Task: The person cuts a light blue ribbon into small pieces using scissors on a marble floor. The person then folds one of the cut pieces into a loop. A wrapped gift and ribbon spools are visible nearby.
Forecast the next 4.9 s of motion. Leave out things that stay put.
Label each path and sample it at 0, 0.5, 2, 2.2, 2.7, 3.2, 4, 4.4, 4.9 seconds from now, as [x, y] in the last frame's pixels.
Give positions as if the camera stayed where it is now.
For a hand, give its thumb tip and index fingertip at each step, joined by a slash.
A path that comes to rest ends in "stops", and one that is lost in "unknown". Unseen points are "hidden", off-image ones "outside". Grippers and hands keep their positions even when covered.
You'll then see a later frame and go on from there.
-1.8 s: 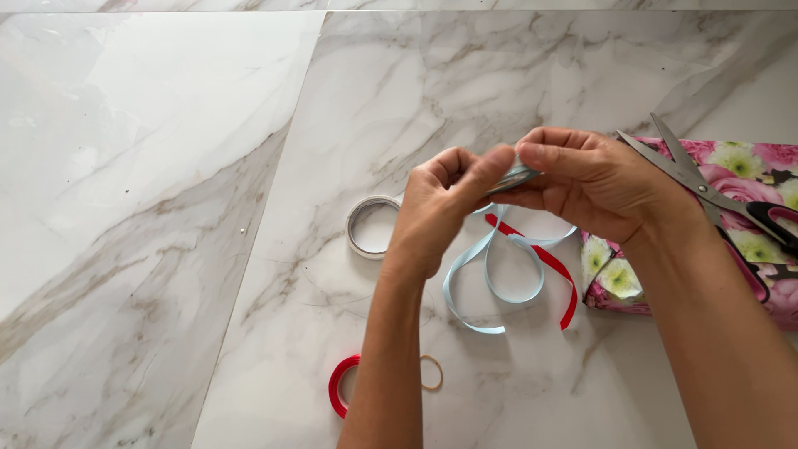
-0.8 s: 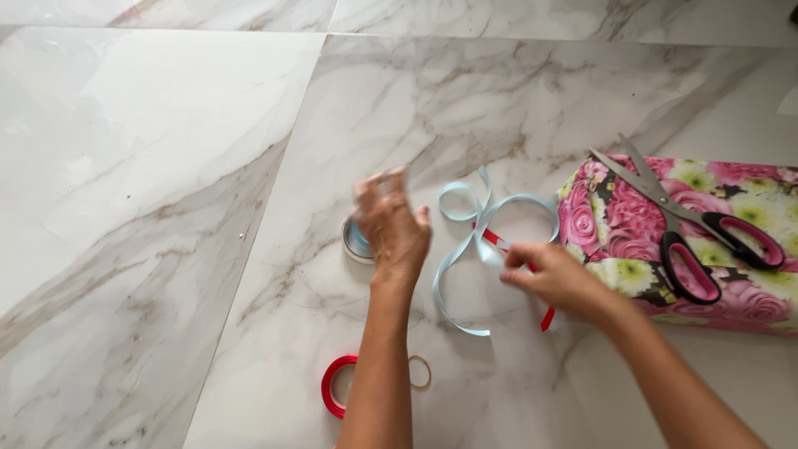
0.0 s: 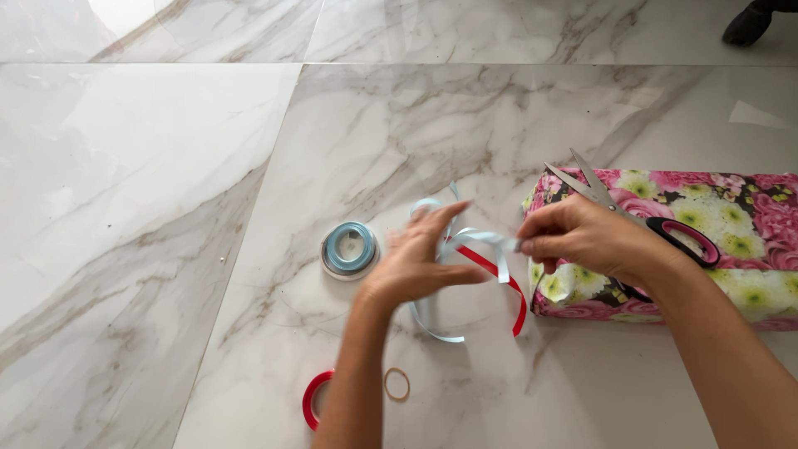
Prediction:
black and pink scissors: [620, 212] [620, 212] [590, 297] stops
light blue ribbon piece: [484, 238] [498, 234] [479, 283] [477, 284] [473, 285] [467, 287] [462, 287] stops
left hand: [484, 277]/[468, 204] [500, 239]/[495, 251] [508, 228]/[512, 232] [508, 229]/[511, 236] [508, 238]/[511, 242] [505, 242]/[507, 247] stops
right hand: [517, 249]/[516, 258] [545, 228]/[553, 236] [604, 346]/[562, 299] [600, 341]/[557, 299] [592, 343]/[562, 305] [592, 342]/[565, 303] [597, 343]/[576, 312] [596, 341]/[575, 313] [589, 341]/[573, 314]

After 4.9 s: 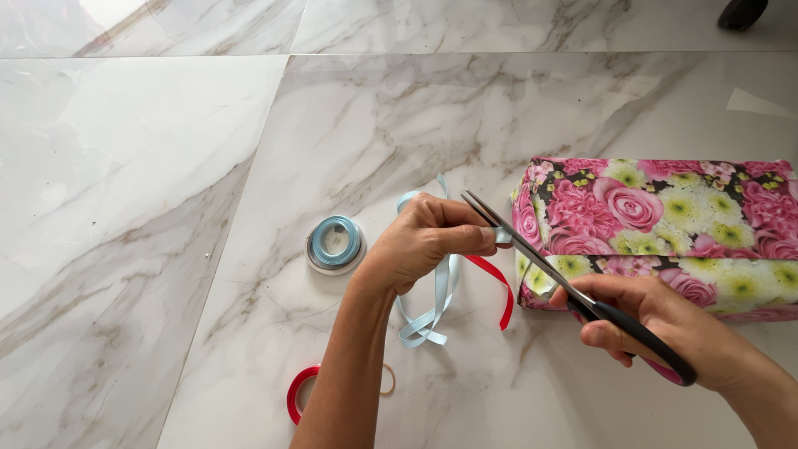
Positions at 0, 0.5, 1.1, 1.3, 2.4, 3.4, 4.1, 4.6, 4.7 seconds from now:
black and pink scissors: [572, 291] [571, 290] [593, 255] [580, 246] [536, 264] stops
light blue ribbon piece: [441, 283] [439, 283] [441, 285] [466, 288] [496, 299] [491, 299] stops
left hand: [489, 238]/[496, 237] [487, 222]/[495, 225] [487, 201]/[497, 205] [496, 196]/[499, 195] [518, 198]/[523, 197] [513, 196]/[519, 197] stops
right hand: [579, 334]/[564, 306] [572, 330]/[553, 298] [604, 293]/[567, 267] [585, 283]/[548, 261] [524, 291]/[508, 272] [522, 292]/[507, 277] stops

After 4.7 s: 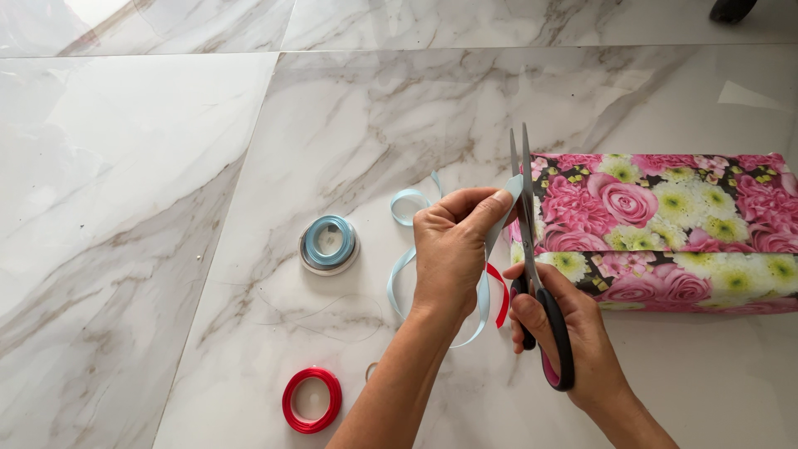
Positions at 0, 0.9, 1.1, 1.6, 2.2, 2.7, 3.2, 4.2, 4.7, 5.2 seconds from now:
black and pink scissors: [531, 266] [529, 267] [529, 266] [528, 265] [536, 261] [534, 261] [533, 261] [532, 264] [533, 262] [610, 192]
light blue ribbon piece: [484, 296] [483, 296] [483, 296] [484, 296] [489, 295] [488, 295] [485, 295] [487, 296] [483, 295] [408, 285]
left hand: [503, 195]/[510, 194] [501, 195]/[508, 195] [501, 195]/[508, 195] [498, 194]/[505, 194] [511, 200]/[517, 199] [509, 199]/[515, 198] [505, 197]/[512, 196] [507, 199]/[513, 198] [507, 198]/[514, 197] [380, 183]/[382, 185]
right hand: [519, 294]/[505, 279] [516, 292]/[504, 281] [517, 293]/[505, 281] [515, 296]/[504, 282] [527, 287]/[507, 272] [526, 287]/[509, 276] [525, 288]/[511, 280] [520, 292]/[507, 279] [519, 293]/[508, 278] [596, 238]/[628, 194]

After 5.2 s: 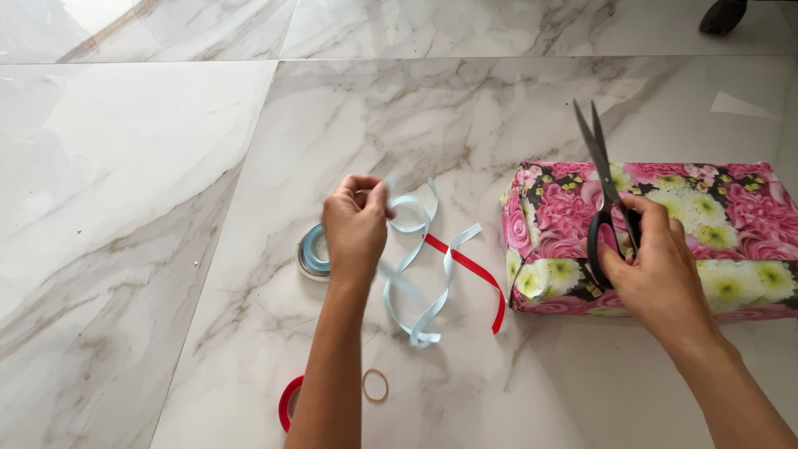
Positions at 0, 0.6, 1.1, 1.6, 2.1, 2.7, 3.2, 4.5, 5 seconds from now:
black and pink scissors: [610, 197] [572, 225] [556, 247] [538, 286] [534, 276] stops
light blue ribbon piece: [409, 289] [388, 297] [390, 299] [389, 278] [389, 277] [391, 285] [394, 288] [395, 295] [394, 295]
left hand: [382, 187]/[384, 189] [462, 254]/[466, 252] [462, 238]/[469, 229] [473, 199]/[479, 212] [491, 195]/[496, 199] [495, 198]/[504, 196] [506, 200]/[511, 198] [501, 197]/[505, 197] [495, 196]/[500, 196]
right hand: [596, 243]/[628, 199] [538, 267]/[573, 231] [530, 279]/[546, 250] [509, 316]/[531, 285] [502, 306]/[523, 273] [496, 310]/[519, 273] [495, 305]/[525, 269] [499, 300]/[523, 273] [500, 305]/[520, 277]

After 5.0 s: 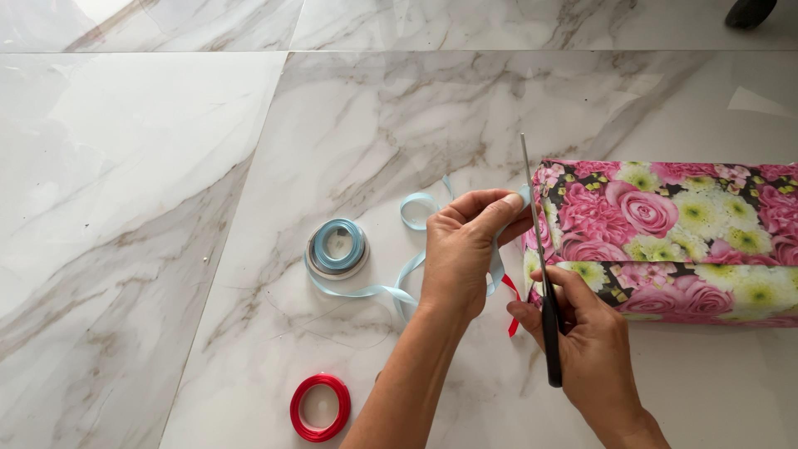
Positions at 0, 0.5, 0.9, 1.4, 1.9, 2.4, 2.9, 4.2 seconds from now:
black and pink scissors: [544, 274] [549, 279] [548, 280] [545, 282] [595, 204] [579, 179] [547, 235] [530, 278]
light blue ribbon piece: [405, 297] [400, 296] [396, 293] [396, 288] [397, 294] [388, 297] [387, 297] [400, 294]
left hand: [511, 196]/[516, 196] [475, 179]/[490, 193] [474, 188]/[503, 196] [498, 200]/[502, 182] [520, 211]/[515, 183] [525, 229]/[526, 217] [497, 196]/[499, 197] [511, 206]/[511, 205]
right hand: [514, 308]/[533, 279] [524, 304]/[530, 282] [523, 305]/[528, 283] [522, 308]/[525, 284] [540, 248]/[566, 205] [541, 225]/[557, 171] [519, 256]/[522, 231] [512, 311]/[504, 289]

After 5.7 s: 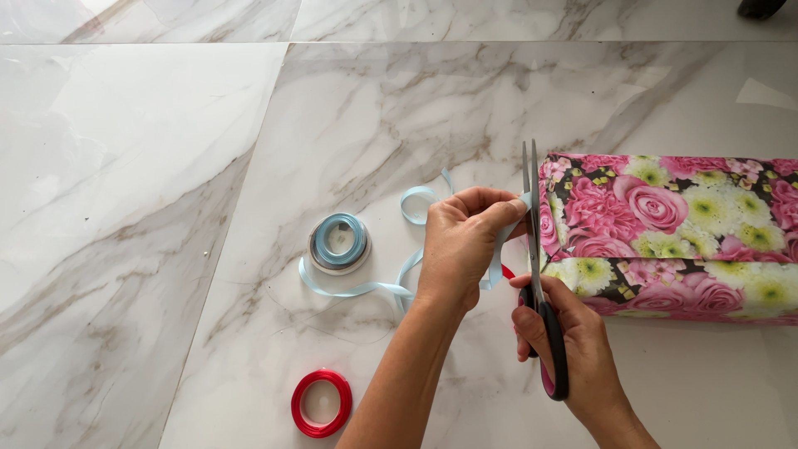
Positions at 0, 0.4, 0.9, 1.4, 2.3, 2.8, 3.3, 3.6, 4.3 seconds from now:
black and pink scissors: [536, 277] [536, 276] [536, 277] [536, 274] [589, 302] [604, 304] stops
light blue ribbon piece: [404, 292] [404, 296] [399, 305] [399, 303] [439, 308] stops
left hand: [517, 203]/[519, 202] [518, 203]/[520, 202] [519, 204]/[522, 202] [517, 204]/[519, 202] [499, 222]/[481, 189] [504, 232]/[486, 186] [499, 234]/[482, 186] stops
right hand: [517, 306]/[508, 289] [514, 307]/[511, 290] [515, 305]/[510, 288] [515, 307]/[512, 289] [608, 344]/[571, 317] [635, 353]/[598, 318] [635, 357]/[604, 323] [636, 358]/[608, 325] [628, 354]/[607, 326]

